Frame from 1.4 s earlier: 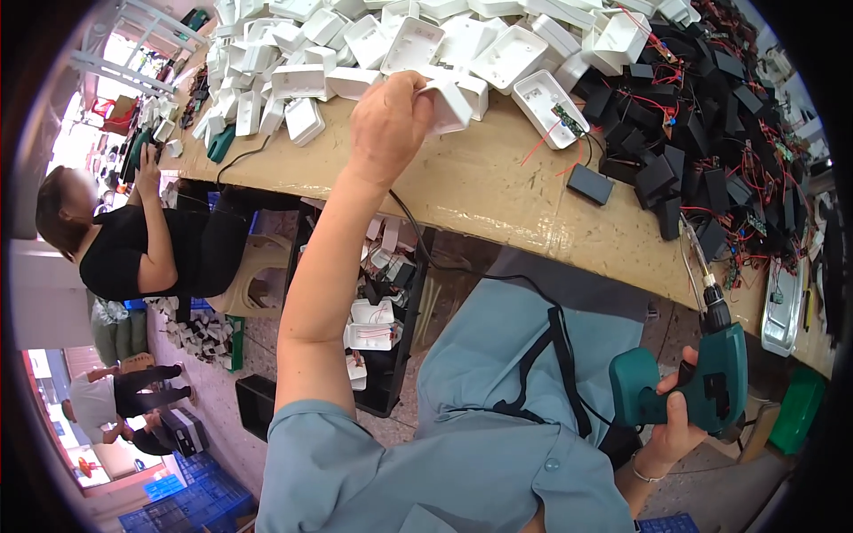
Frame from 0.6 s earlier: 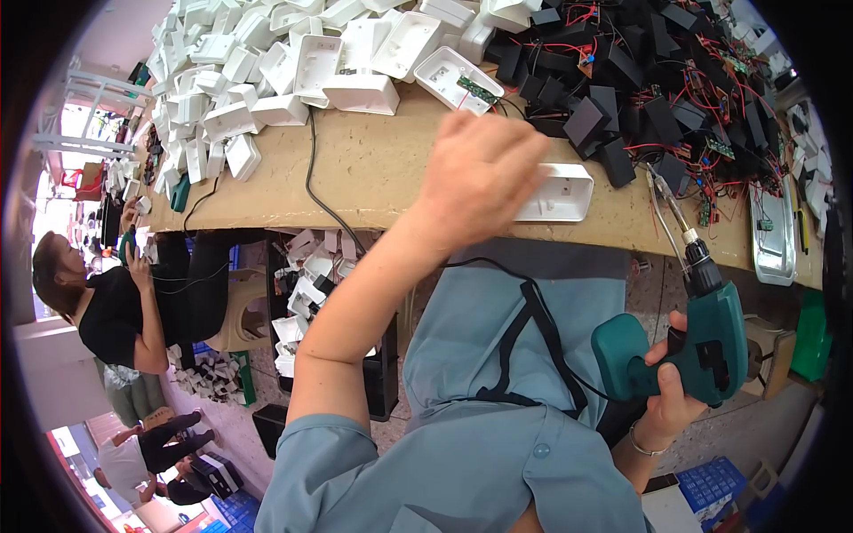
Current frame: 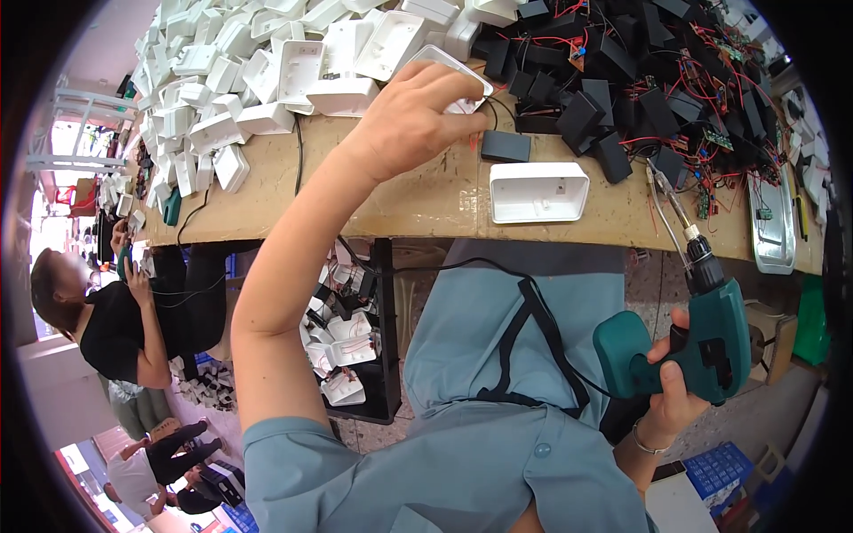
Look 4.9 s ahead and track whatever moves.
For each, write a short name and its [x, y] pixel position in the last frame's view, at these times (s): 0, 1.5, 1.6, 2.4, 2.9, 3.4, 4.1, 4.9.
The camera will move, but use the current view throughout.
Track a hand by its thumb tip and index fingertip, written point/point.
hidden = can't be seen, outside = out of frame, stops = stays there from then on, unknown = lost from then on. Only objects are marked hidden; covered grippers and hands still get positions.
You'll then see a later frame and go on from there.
green soldering gun: [714, 341] [642, 201] [642, 202] [709, 317] [669, 340] [664, 323] stops
black module with wired circuit board: [505, 147] [408, 245] [408, 248] hidden hidden hidden hidden hidden
left hand: [463, 124]/[482, 123] [529, 223]/[537, 213] [530, 221]/[537, 212] [534, 206]/[534, 198] [538, 199]/[534, 189] [540, 194]/[543, 184] [539, 196]/[536, 192] [539, 196]/[536, 192]
right hand: [669, 362]/[708, 306] [618, 243]/[619, 175] [617, 243]/[619, 175] [658, 354]/[683, 280] [620, 369]/[649, 314] [618, 355]/[644, 302] [616, 347]/[627, 311] [614, 356]/[644, 299]

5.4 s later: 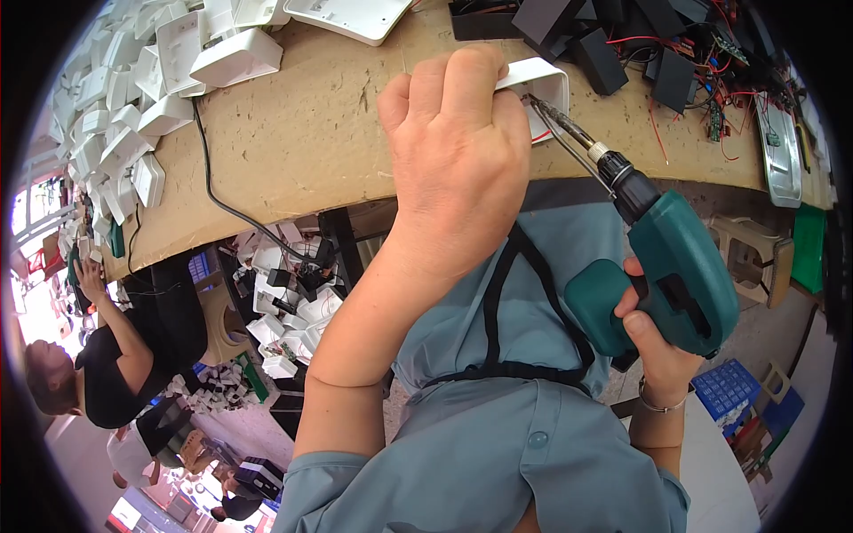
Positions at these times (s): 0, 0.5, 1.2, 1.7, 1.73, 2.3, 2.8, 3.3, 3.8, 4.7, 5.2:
green soldering gun: [682, 269] [681, 265] [686, 272] [678, 266] [678, 266] [686, 280] [697, 293] [700, 177] [660, 122] [707, 287] [687, 271]
right hand: [626, 316]/[658, 243] [624, 312]/[650, 246] [626, 317]/[659, 244] [620, 313]/[656, 237] [620, 313]/[657, 237] [626, 324]/[662, 246] [634, 333]/[670, 253] [686, 263]/[633, 134] [658, 198]/[590, 111] [663, 333]/[661, 261] [638, 306]/[651, 239]

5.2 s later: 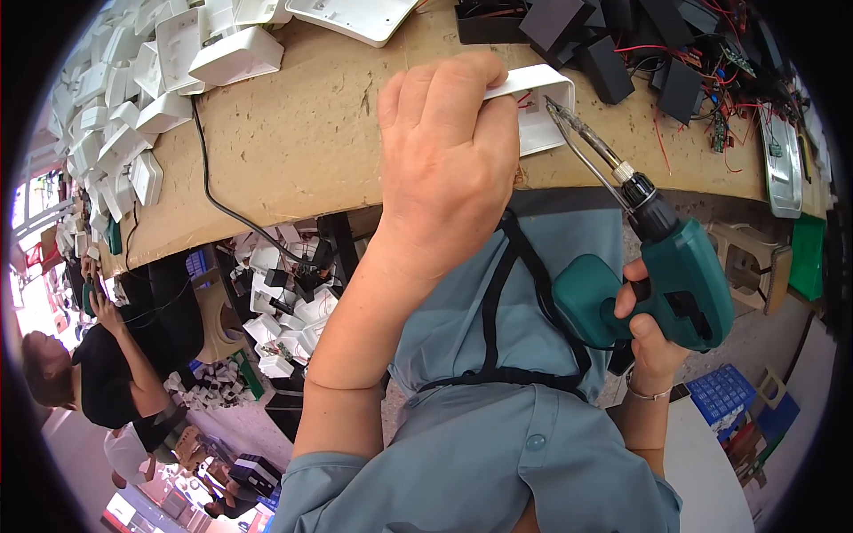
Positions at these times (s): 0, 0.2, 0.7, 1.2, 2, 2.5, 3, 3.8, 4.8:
green soldering gun: [686, 282] [684, 277] [680, 269] [679, 269] [675, 279] [674, 279] [682, 300] [689, 311] [715, 311]
white plastic housing: [520, 111] [522, 112] [524, 111] [523, 111] [523, 110] [523, 110] [519, 108] [515, 106] [155, 251]
right hand: [636, 317]/[651, 249] [633, 311]/[650, 242] [625, 306]/[639, 257] [624, 305]/[650, 240] [618, 319]/[644, 241] [617, 317]/[642, 242] [626, 336]/[652, 260] [634, 346]/[660, 268] [669, 350]/[694, 267]

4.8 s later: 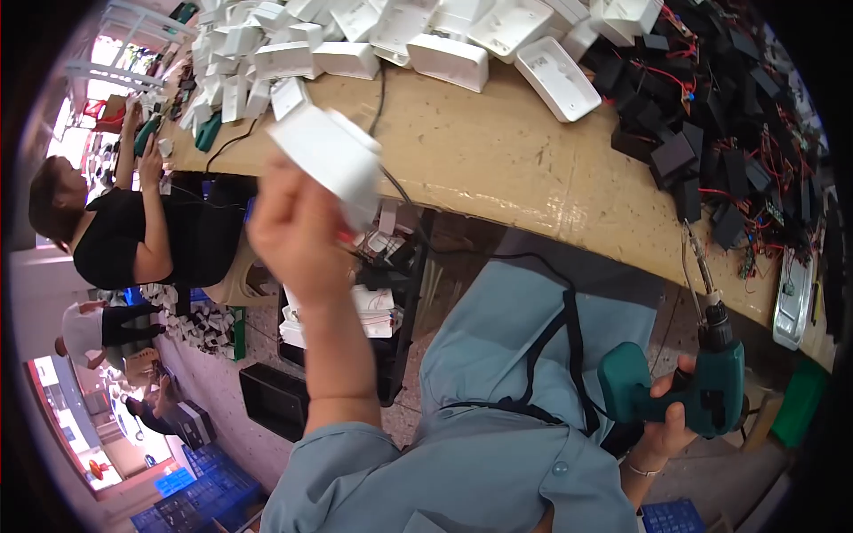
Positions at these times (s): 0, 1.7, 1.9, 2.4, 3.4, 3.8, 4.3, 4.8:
green soldering gun: [714, 386] [721, 388] [722, 391] [727, 388] [733, 378] [737, 369] [732, 363] [729, 314]
white plastic housing: [328, 155] [354, 95] stops
white plastic housing: [346, 60] [634, 220] stops
black module with wired circuit board: hidden hidden hidden [681, 100] outside [438, 123] stops
left hand: [324, 173]/[330, 159] [633, 209]/[637, 183] [650, 195]/[651, 162] [668, 110]/[670, 87] outside [457, 123]/[458, 113] [556, 155]/[540, 114] [550, 164]/[544, 157]
right hand: [676, 407]/[705, 355] [682, 402]/[712, 358] [686, 403]/[714, 360] [694, 398]/[720, 358] [701, 388]/[726, 346] [701, 386]/[729, 340] [693, 385]/[718, 332] [701, 343]/[709, 276]

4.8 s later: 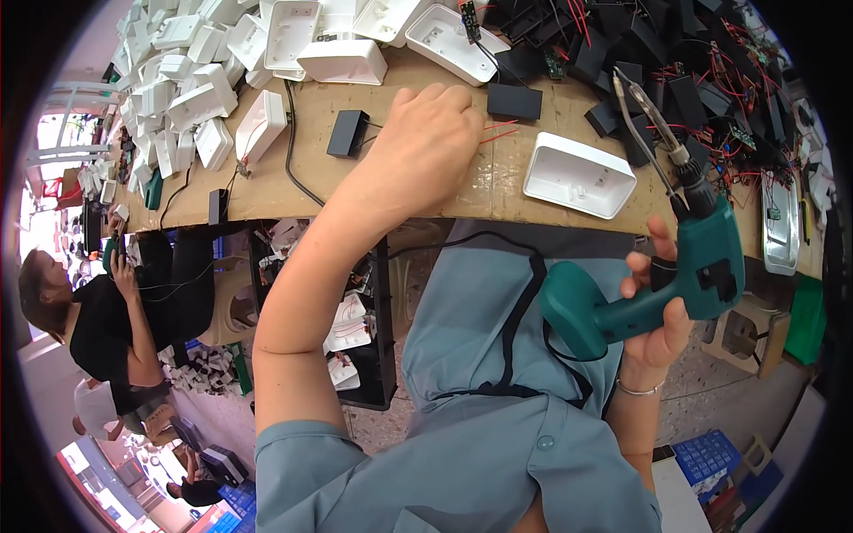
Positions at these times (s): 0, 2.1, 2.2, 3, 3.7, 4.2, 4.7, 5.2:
green soldering gun: [708, 260] [667, 201] [667, 201] [673, 211] [702, 350] [680, 335] [676, 323] [674, 311]
white plastic housing: [578, 176] [562, 170] [561, 170] [558, 165] [570, 167] stops
black module with wired circuit board: [348, 133] [403, 165] [403, 164] [417, 170] [418, 169] [420, 169] stops
left hand: [470, 140]/[463, 135] [513, 232]/[522, 222] [513, 232]/[520, 223] [550, 217]/[557, 208] [553, 185]/[552, 180] [545, 173]/[561, 162] [553, 176]/[550, 172] [552, 172]/[559, 162]
right hand: [679, 300]/[678, 220] [649, 237]/[642, 171] [649, 237]/[643, 172] [657, 254]/[648, 178] [657, 380]/[680, 314] [633, 365]/[658, 307] [632, 353]/[659, 294] [629, 340]/[652, 289]

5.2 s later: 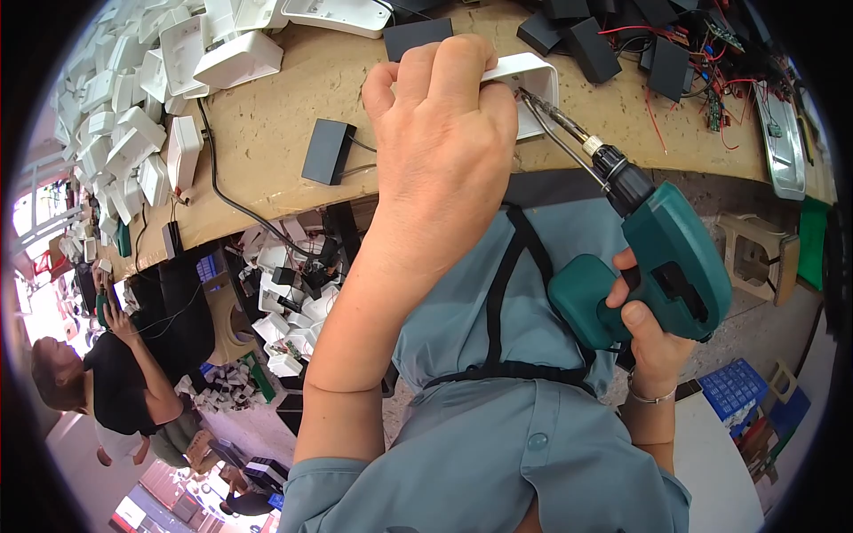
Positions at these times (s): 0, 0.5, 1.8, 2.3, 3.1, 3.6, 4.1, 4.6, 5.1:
green soldering gun: [677, 259] [676, 256] [671, 259] [668, 260] [672, 264] [672, 265] [671, 265] [676, 276] [677, 269]

